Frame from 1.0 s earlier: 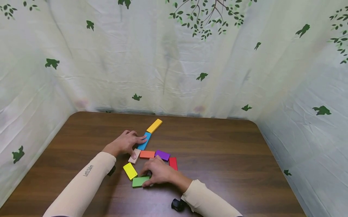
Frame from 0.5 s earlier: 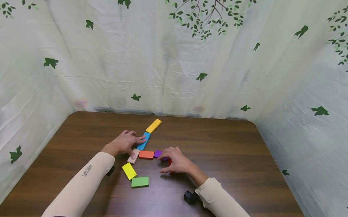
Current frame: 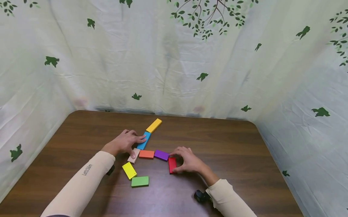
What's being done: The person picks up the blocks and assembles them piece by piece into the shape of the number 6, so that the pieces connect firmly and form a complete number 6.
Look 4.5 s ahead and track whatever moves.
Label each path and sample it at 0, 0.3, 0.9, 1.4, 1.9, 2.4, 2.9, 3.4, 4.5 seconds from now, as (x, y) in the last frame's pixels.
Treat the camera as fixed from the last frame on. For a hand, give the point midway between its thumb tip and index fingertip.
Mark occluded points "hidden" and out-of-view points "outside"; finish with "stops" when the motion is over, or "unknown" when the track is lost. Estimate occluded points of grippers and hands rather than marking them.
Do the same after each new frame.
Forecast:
red block: (172, 165) (173, 165) (172, 167) (169, 170) (165, 173) (159, 174) (156, 174) stops
right hand: (165, 163) (167, 164) (167, 167) (165, 170) (160, 173) (154, 175) (151, 175) (151, 176) (156, 156)

